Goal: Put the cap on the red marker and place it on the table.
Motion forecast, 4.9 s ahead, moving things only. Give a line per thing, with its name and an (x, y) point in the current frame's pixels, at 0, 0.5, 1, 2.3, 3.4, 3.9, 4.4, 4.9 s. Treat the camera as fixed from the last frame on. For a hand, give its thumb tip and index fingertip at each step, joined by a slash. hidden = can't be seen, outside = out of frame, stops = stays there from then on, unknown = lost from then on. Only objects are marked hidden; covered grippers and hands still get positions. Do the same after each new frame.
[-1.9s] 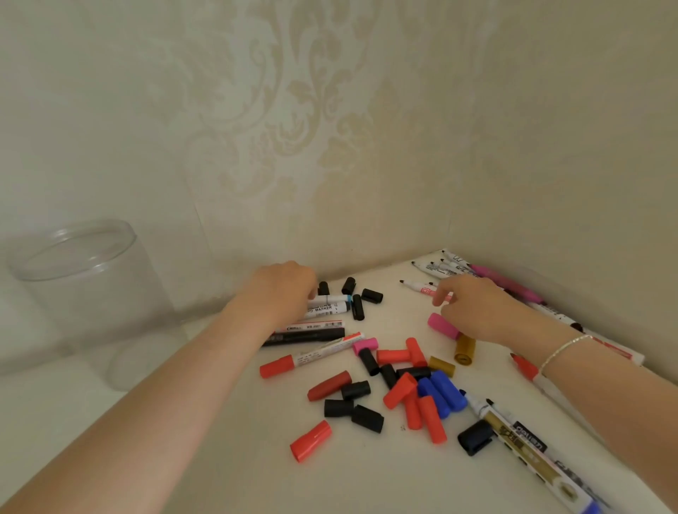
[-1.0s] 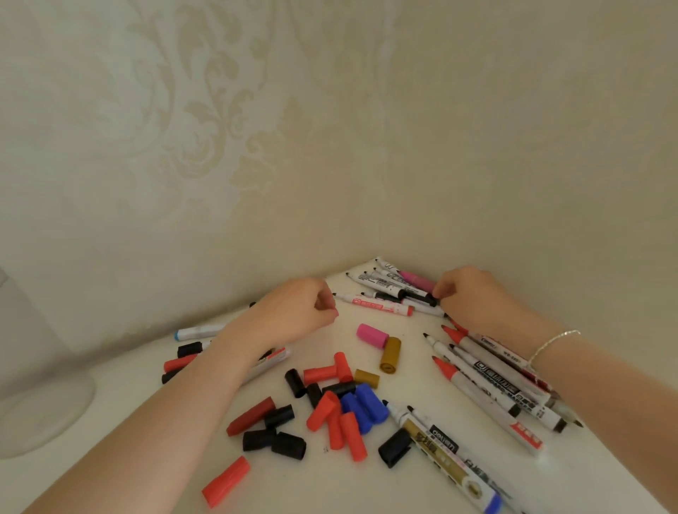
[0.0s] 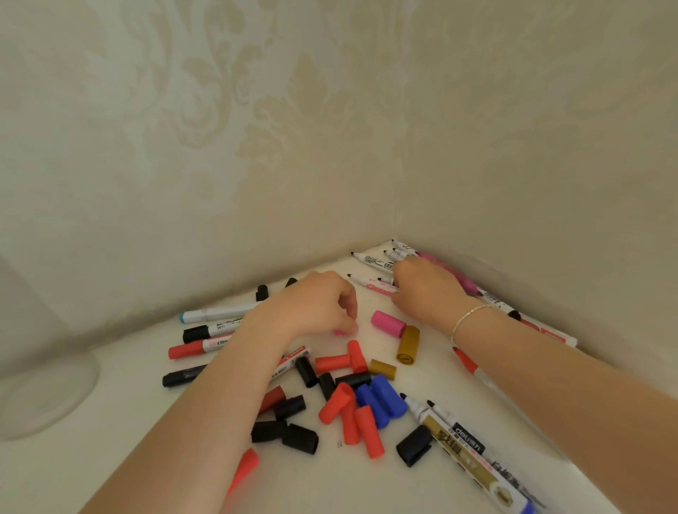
white marker with pink-red lettering: (381, 287) (393, 243) (356, 261) (349, 257) (386, 264) (383, 276) (381, 296) (395, 328)
red cap: (332, 362) (343, 354) (315, 243) hidden (322, 358) (315, 346) (313, 334) (313, 334)
red cap: (350, 424) (350, 424) (350, 424) (350, 424) (350, 424) (350, 424) (350, 424) (350, 382)
left hand: (358, 327)/(354, 321) (342, 361)/(338, 351) (313, 242)/(326, 238) (330, 241)/(329, 258) (334, 349)/(340, 344) (336, 332)/(342, 334) (345, 425)/(382, 411) (365, 427)/(394, 413)
right hand: (400, 284)/(393, 275) (386, 255)/(382, 256) (353, 265)/(350, 284) (331, 253)/(332, 254) (375, 259)/(356, 261) (373, 274)/(358, 272) (371, 300)/(356, 289) (389, 339)/(367, 326)

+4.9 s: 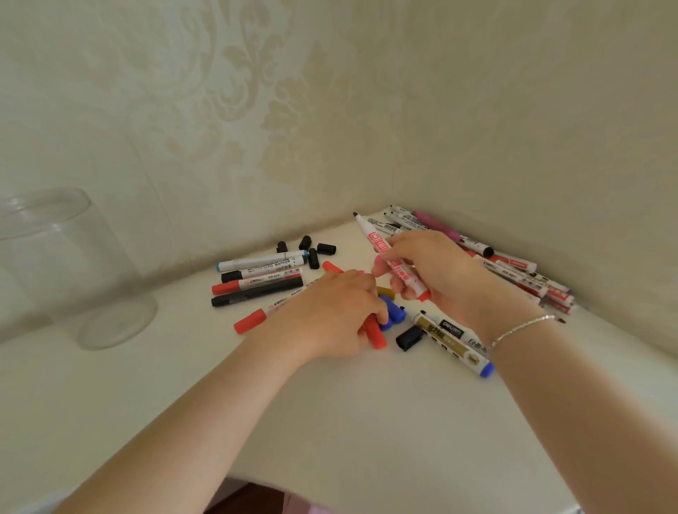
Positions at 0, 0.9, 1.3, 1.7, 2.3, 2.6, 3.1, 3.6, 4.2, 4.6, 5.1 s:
white marker with pink-red lettering: (393, 258) (392, 253) (400, 246) (401, 247) (407, 284) (432, 297) (432, 276) (372, 279) (352, 291) (358, 288) (351, 275)
red cap: (359, 287) (359, 210) (375, 212) (378, 213) (368, 239) (321, 261) (353, 313) stops
red cap: (274, 357) (274, 357) (274, 357) (274, 357) (274, 357) (274, 357) (274, 357) (274, 357) (280, 346) (276, 331) (290, 269)
left hand: (372, 324)/(393, 318) (354, 204)/(358, 194) (375, 207)/(378, 194) (384, 206)/(387, 192) (371, 236)/(380, 222) (337, 262)/(333, 254) (350, 266)/(356, 271) (256, 300)/(265, 293) (280, 361)/(274, 352) (281, 341)/(281, 336) (290, 271)/(304, 249)
right hand: (389, 257)/(372, 253) (398, 259)/(384, 235) (399, 242)/(392, 224) (389, 241)/(389, 232) (394, 258)/(377, 233) (411, 271)/(401, 266) (419, 260)/(406, 252) (358, 266)/(352, 251) (336, 281)/(328, 260) (341, 273)/(332, 259) (343, 266)/(319, 256)

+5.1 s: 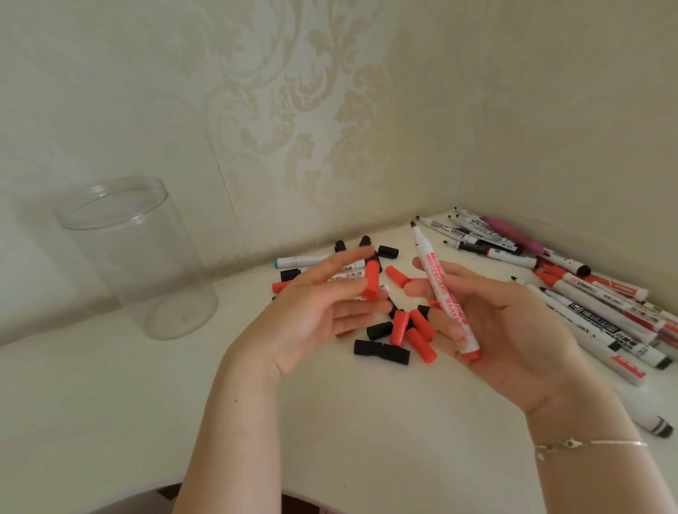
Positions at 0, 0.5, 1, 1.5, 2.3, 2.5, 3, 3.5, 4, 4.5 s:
white marker with pink-red lettering: (445, 293) (434, 310) (448, 301) (437, 263) (434, 289) (470, 308) (465, 297) (493, 284) (545, 277) (534, 284)
red cap: (372, 279) (378, 251) (402, 253) (414, 231) (397, 227) (340, 258) (348, 309) hidden hidden hidden
left hand: (371, 281)/(385, 256) (372, 243)/(377, 236) (398, 252)/(401, 236) (421, 236)/(411, 218) (396, 232)/(394, 212) (350, 268)/(346, 248) (366, 314)/(368, 301) (418, 324)/(416, 310) (390, 314)/(407, 298) (415, 291)/(427, 289)
right hand: (436, 282)/(406, 267) (424, 297)/(394, 286) (427, 293)/(406, 273) (427, 257)/(430, 256) (430, 300)/(407, 272) (464, 317)/(442, 287) (462, 307)/(443, 276) (486, 297)/(471, 264) (526, 290)/(515, 256) (524, 294)/(502, 262)

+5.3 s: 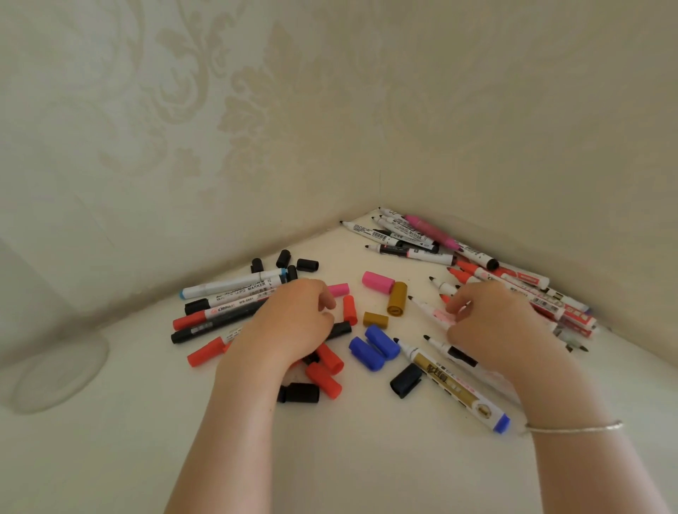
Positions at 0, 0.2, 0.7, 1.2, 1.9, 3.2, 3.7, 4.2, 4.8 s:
white marker with pink-red lettering: (439, 316) (454, 345) stops
red cap: (313, 292) (313, 292) (313, 292) (313, 292) (313, 292) (313, 292) (313, 292) (313, 292) (312, 272)
red cap: (350, 309) (350, 309) (350, 309) (350, 317) (337, 242) (350, 248) (213, 264) (220, 293) (228, 328)
white marker with red neck: (477, 353) (477, 353) (451, 311) (391, 259) (383, 280) (372, 265) (269, 274) (277, 293) hidden
white marker with red neck: (501, 303) (501, 303) (501, 303) (501, 303) (501, 303) (501, 303) (470, 279) (448, 261) (392, 247)
left hand: (328, 308)/(339, 298) (330, 290)/(344, 284) (344, 284)/(344, 282) (358, 288)/(346, 288) (329, 238)/(344, 235) (371, 252)/(368, 234) (244, 253)/(228, 259) (246, 307)/(260, 295) (326, 278)/(318, 276)
right hand: (455, 328)/(440, 307) (478, 309)/(459, 292) (464, 313)/(457, 308) (392, 246)/(378, 239) (383, 266)/(361, 248) (367, 256)/(367, 257) (486, 290)/(488, 280) (452, 274)/(441, 253) (389, 252)/(383, 229)

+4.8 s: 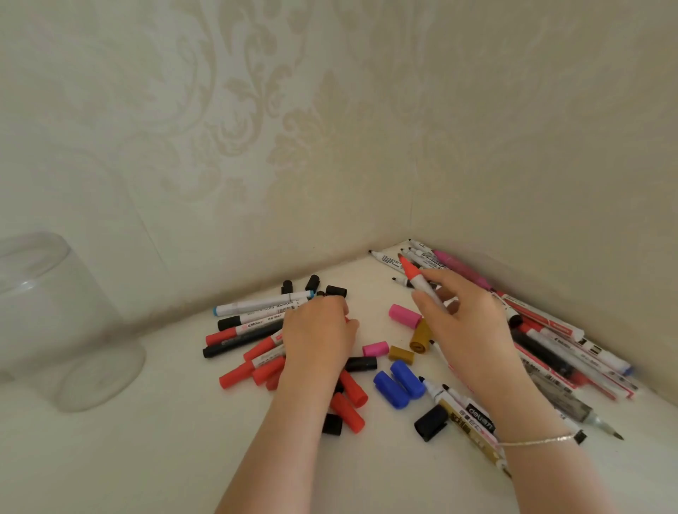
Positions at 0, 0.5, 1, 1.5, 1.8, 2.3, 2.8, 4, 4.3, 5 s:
red cap: (341, 300) (342, 284) (354, 280) (351, 306) (341, 299) (278, 283) hidden (233, 325) stops
red cap: (354, 390) (354, 390) (354, 390) (354, 390) (354, 390) (354, 390) (354, 390) (352, 301) (335, 268) (336, 267)
white marker with red neck: (426, 287) (411, 300) (400, 313) (394, 320) (390, 317) (332, 278) (283, 305) (270, 309) stops
white marker with red neck: hidden (530, 360) (530, 360) (530, 360) (530, 360) (530, 360) (485, 331) (405, 282) (380, 297) (399, 294)
left hand: (354, 308)/(346, 305) (346, 277)/(346, 264) (348, 274)/(356, 265) (372, 282)/(371, 318) (375, 283)/(367, 313) (305, 268)/(312, 274) (252, 310)/(267, 299) (366, 289)/(367, 288) (329, 260)/(336, 251) (350, 265)/(344, 253)
right hand: (420, 289)/(415, 266) (403, 299)/(397, 278) (392, 314)/(376, 298) (381, 324)/(366, 309) (371, 318)/(360, 308) (407, 311)/(412, 266) (507, 338)/(500, 345) (408, 280)/(399, 275) (386, 291)/(374, 291) (402, 295)/(389, 278)

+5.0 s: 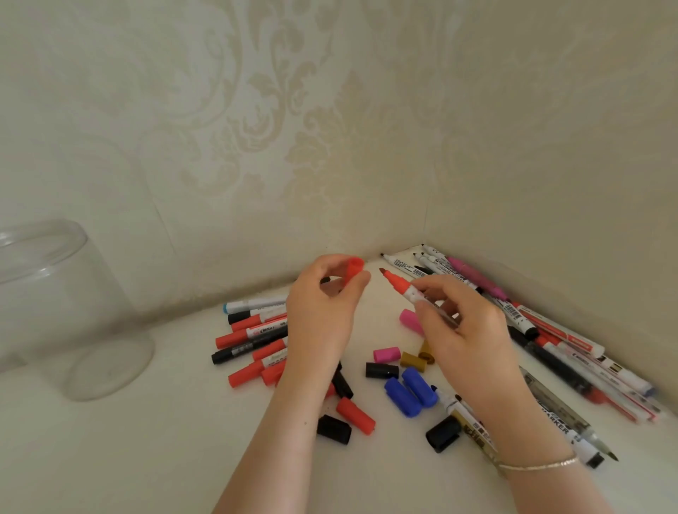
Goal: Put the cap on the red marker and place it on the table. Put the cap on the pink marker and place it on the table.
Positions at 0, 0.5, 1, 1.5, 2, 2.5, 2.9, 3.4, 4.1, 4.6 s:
red cap: (352, 269) (365, 284) (380, 292) (381, 296) (366, 285) (365, 285) (360, 299) (296, 304) (252, 320) (252, 320)
white marker with red neck: (424, 301) (429, 311) (428, 317) (411, 324) (400, 319) (394, 314) (411, 301) (338, 297) (296, 308) (296, 308)
left hand: (366, 268)/(361, 256) (374, 289)/(376, 269) (379, 295)/(390, 279) (381, 283)/(394, 274) (373, 270)/(389, 276) (377, 274)/(395, 282) (375, 300)/(377, 289) (312, 299)/(319, 294) (394, 301)/(399, 287) (400, 309)/(428, 296)
right hand: (418, 301)/(406, 284) (420, 316)/(406, 296) (411, 316)/(400, 298) (393, 323)/(384, 301) (386, 315)/(378, 299) (382, 308)/(374, 301) (393, 310)/(393, 292) (434, 301)/(430, 262) (458, 324)/(435, 298) (478, 265)/(473, 262)

